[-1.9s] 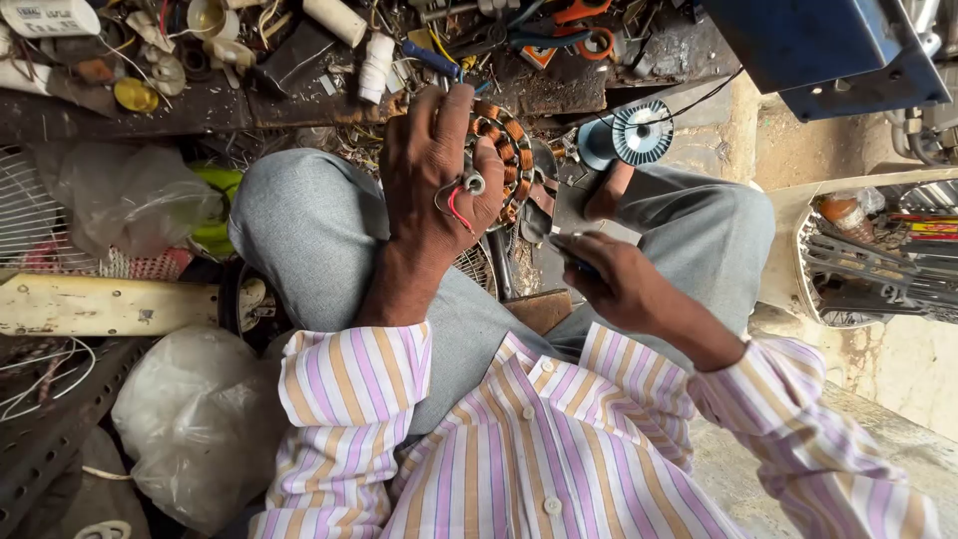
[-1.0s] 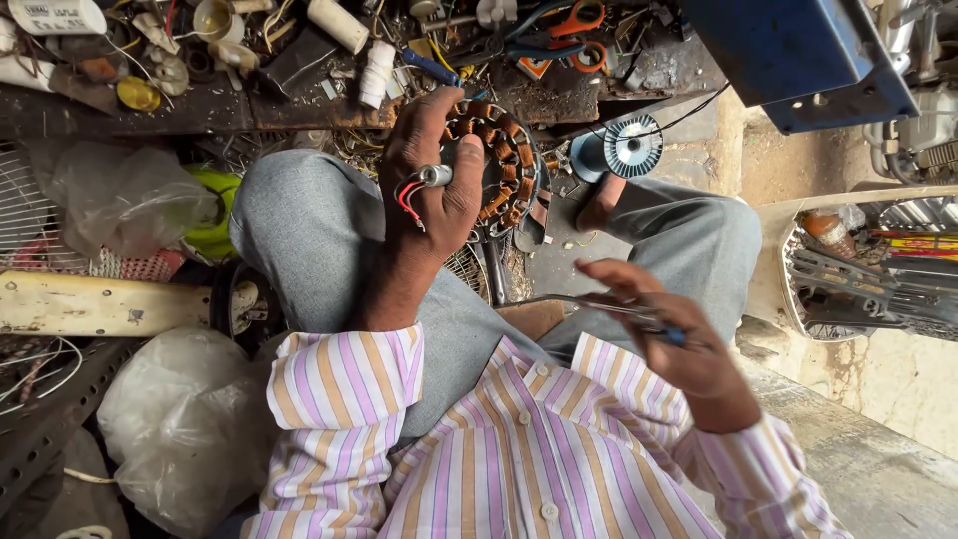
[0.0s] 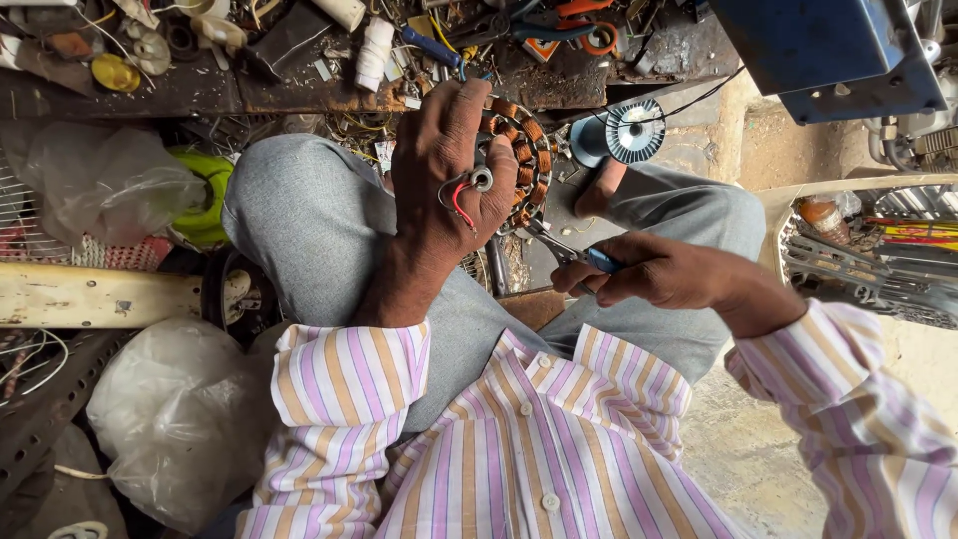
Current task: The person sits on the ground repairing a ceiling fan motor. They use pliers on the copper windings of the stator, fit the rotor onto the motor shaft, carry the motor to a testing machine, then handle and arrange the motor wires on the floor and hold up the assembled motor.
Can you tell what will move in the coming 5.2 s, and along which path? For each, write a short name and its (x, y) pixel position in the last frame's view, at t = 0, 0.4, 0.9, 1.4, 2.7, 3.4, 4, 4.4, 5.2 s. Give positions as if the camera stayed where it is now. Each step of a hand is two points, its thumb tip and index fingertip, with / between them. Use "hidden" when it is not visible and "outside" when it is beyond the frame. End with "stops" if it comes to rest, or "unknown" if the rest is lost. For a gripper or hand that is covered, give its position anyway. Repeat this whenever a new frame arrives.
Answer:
fan stator with copper windings: (488, 163) (489, 166) (489, 168) (460, 150) (452, 147) (451, 153) (465, 158) (468, 166) (419, 121)
small pliers with bright blue handles: (572, 256) (560, 246) (550, 256) (513, 235) (573, 278) (538, 252) (536, 241) (527, 243) hidden
left hand: (496, 145)/(480, 81) (503, 151)/(484, 82) (504, 159)/(493, 87) (479, 140)/(456, 74) (441, 123)/(428, 61) (453, 134)/(433, 66) (471, 140)/(449, 73) (463, 134)/(456, 82) (354, 91)/(391, 76)
right hand: (598, 300)/(560, 279) (569, 250)/(543, 272) (533, 282)/(532, 264) (502, 236)/(509, 214) (555, 303)/(547, 294) (542, 286)/(515, 267) (530, 251)/(524, 269) (505, 246)/(530, 246) unknown

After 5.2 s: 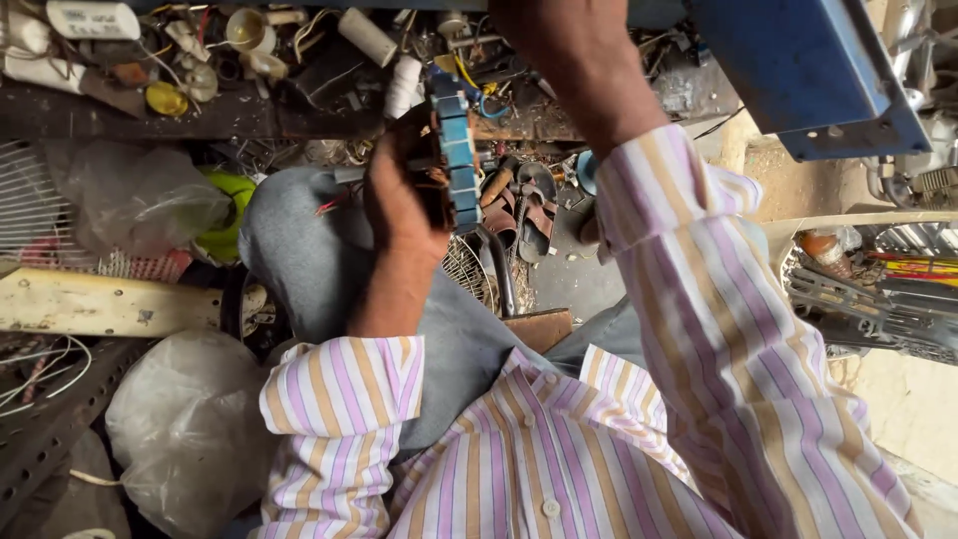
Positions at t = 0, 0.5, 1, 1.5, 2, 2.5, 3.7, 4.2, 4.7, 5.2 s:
fan stator with copper windings: (451, 150) (449, 148) (477, 163) (489, 172) (493, 172) (495, 191) (493, 186) stops
long-nose pliers with dark teal handles: (538, 60) (538, 60) (594, 54) (639, 265) (559, 297) (561, 291) (555, 292) (690, 241) (587, 183) (568, 179)
left hand: (392, 121)/(427, 108) (407, 127)/(455, 114) (439, 143)/(440, 108) (474, 150)/(457, 98) (484, 152)/(464, 93) (492, 169)/(488, 116) (493, 175)/(482, 114) (473, 162)/(462, 114) (491, 157)/(468, 104) (491, 162)/(469, 105)

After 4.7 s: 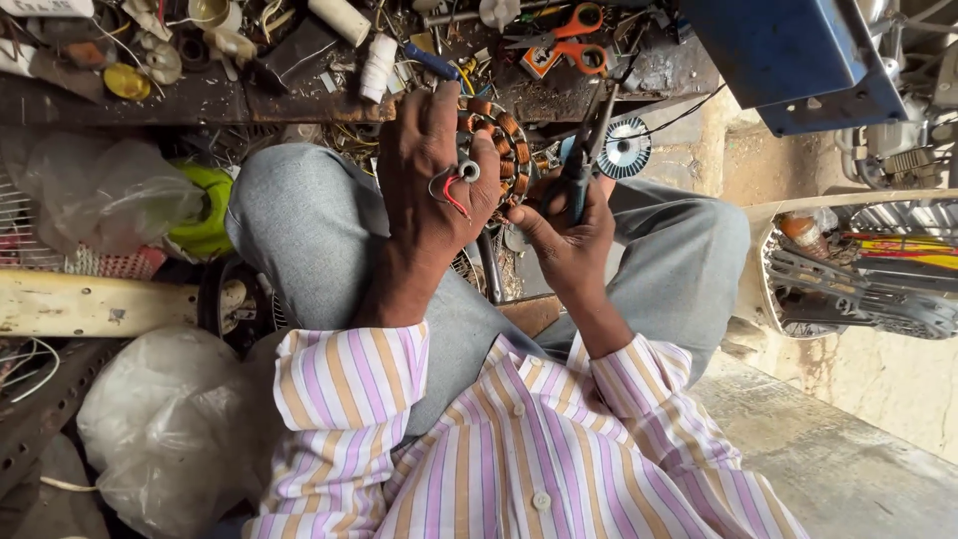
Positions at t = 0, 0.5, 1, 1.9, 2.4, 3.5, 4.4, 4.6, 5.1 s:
fan stator with copper windings: (473, 162) (477, 163) (484, 132) (447, 123) (450, 123) (217, 150) (192, 170) (309, 155) (507, 171)
long-nose pliers with dark teal handles: (581, 162) (561, 158) (587, 212) (529, 274) (529, 268) (480, 225) (491, 136) (541, 49) (526, 48)
left hand: (481, 136)/(458, 79) (482, 141)/(458, 81) (437, 113)/(467, 107) (401, 102)/(470, 70) (397, 98)/(471, 75) (160, 138)/(230, 96) (123, 146)/(214, 117) (234, 105)/(327, 89) (484, 176)/(460, 120)
right hand: (516, 211)/(549, 187) (518, 193)/(545, 200) (576, 243)/(561, 237) (536, 301)/(513, 301) (534, 286)/(513, 303) (470, 233)/(485, 231) (490, 157)/(496, 136) (538, 78)/(556, 60) (623, 153)/(527, 86)

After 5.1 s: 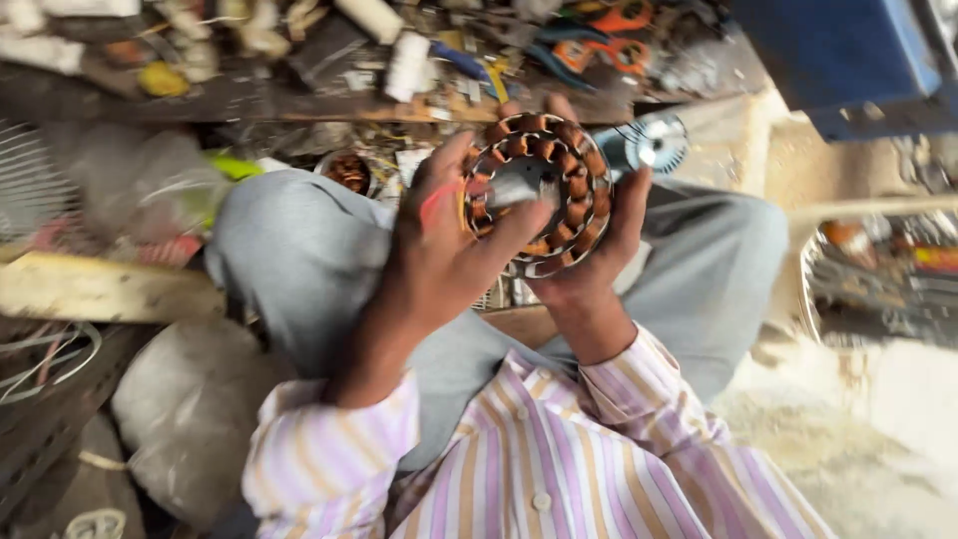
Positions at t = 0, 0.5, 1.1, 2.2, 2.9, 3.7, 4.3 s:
fan stator with copper windings: (536, 192) (654, 244) (644, 296) (519, 253) (517, 254) stops
left hand: (512, 199)/(490, 138) (639, 375)/(669, 355) (670, 347)/(679, 311) (538, 244)/(535, 224) (538, 238)/(538, 229) (590, 292)/(540, 217) (585, 285)/(538, 215)
right hand: (658, 176)/(559, 104) (807, 206)/(677, 129) (737, 246)/(643, 243) (525, 292)/(554, 206) (578, 306)/(562, 218) (564, 239)/(545, 220) (556, 245)/(552, 217)

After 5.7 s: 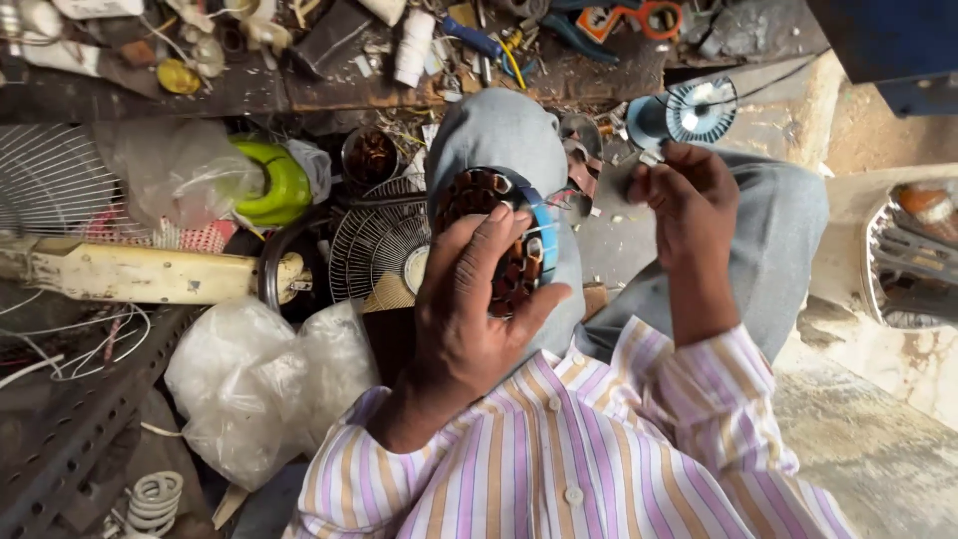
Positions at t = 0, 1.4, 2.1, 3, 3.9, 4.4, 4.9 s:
fan stator with copper windings: (495, 241) (521, 218) (524, 223) (532, 218) stops
blue-handled screwdriver: (473, 39) (473, 39) (473, 39) outside (469, 245) (605, 375) (640, 385)
left hand: (565, 282)/(497, 203) (576, 288)/(569, 216) (578, 297)/(578, 216) outside (539, 233)/(493, 204) (624, 311)/(618, 294) (668, 348)/(664, 322)
right hand: (668, 165)/(671, 148) (569, 265)/(582, 216) (578, 254)/(591, 213) (589, 265)/(600, 199) (590, 261)/(596, 196) (590, 260)/(598, 196) (595, 250)/(601, 197)

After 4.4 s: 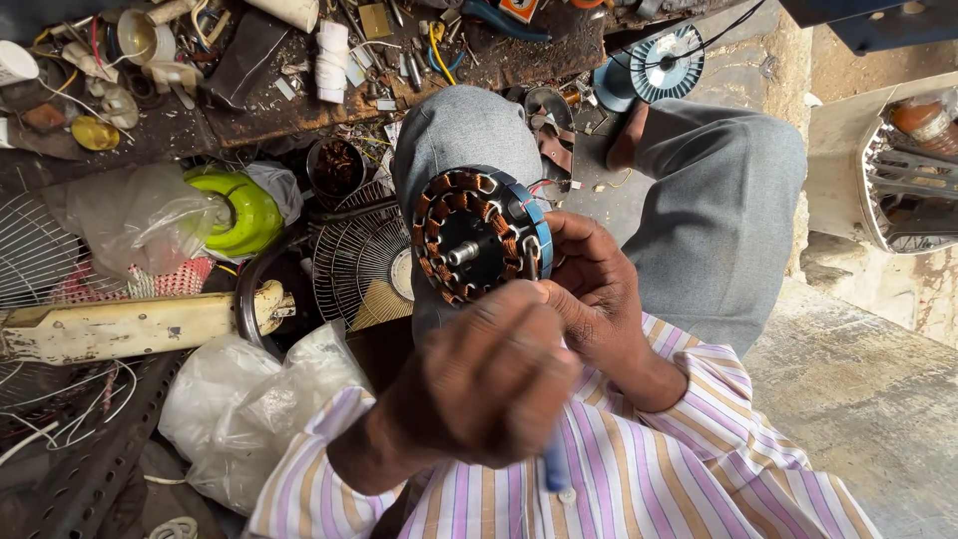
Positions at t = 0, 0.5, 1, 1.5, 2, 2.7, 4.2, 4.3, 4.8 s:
blue-handled screwdriver: (552, 434) (598, 429) (328, 336) (467, 360) (569, 421) (519, 320) (350, 28) stops
left hand: (566, 359)/(551, 349) (623, 383)/(610, 361) (421, 295)/(422, 282) (545, 325)/(527, 298) (568, 350)/(567, 325) (501, 284)/(508, 248) (294, 25)/(283, 19) (304, 33)/(292, 34) (301, 78)/(274, 54)
right hand: (539, 293)/(540, 221) (542, 282)/(543, 223) (539, 303)/(538, 223) (539, 308)/(540, 223) (540, 301)/(539, 223) (538, 304)/(534, 224) (582, 101)/(598, 68) (581, 49)/(584, 7) (645, 5)/outside

